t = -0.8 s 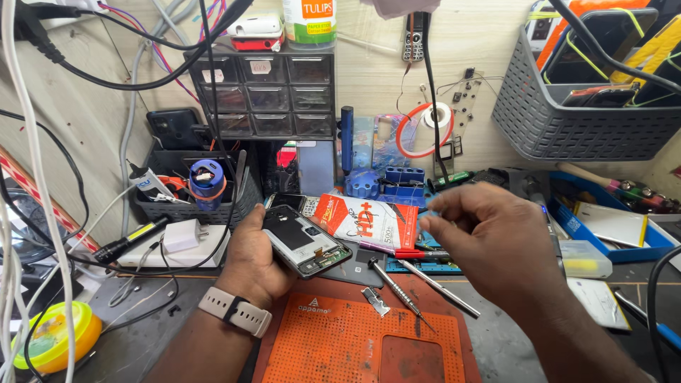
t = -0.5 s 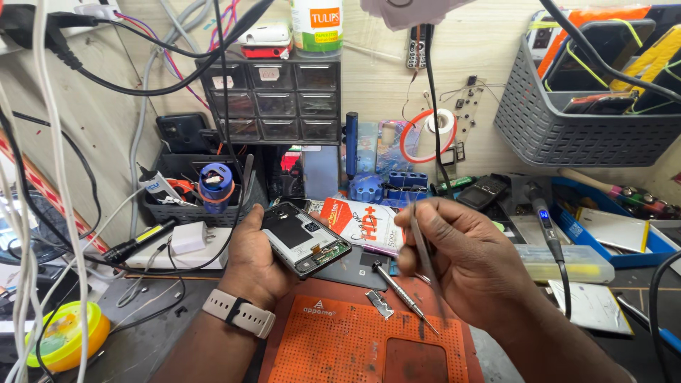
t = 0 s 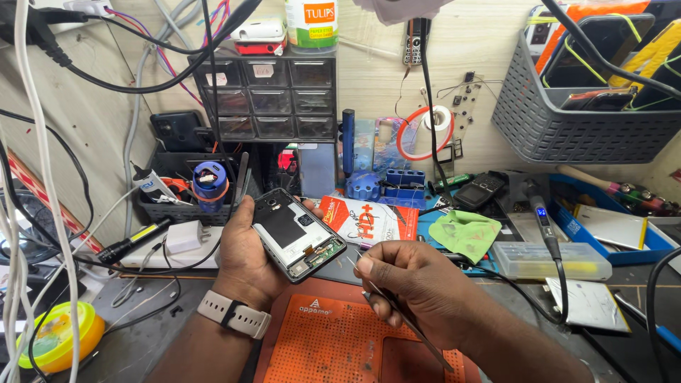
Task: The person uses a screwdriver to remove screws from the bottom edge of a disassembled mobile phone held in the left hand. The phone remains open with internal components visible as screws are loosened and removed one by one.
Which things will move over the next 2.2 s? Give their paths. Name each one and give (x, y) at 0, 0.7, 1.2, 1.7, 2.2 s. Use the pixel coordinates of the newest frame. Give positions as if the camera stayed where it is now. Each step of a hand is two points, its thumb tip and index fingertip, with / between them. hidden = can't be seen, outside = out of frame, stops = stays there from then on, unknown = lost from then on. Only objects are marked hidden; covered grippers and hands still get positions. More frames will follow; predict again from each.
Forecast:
left hand: (242, 199)/(301, 197) (238, 189)/(294, 190) (231, 185)/(295, 183) (232, 185)/(299, 185) (235, 185)/(301, 186)

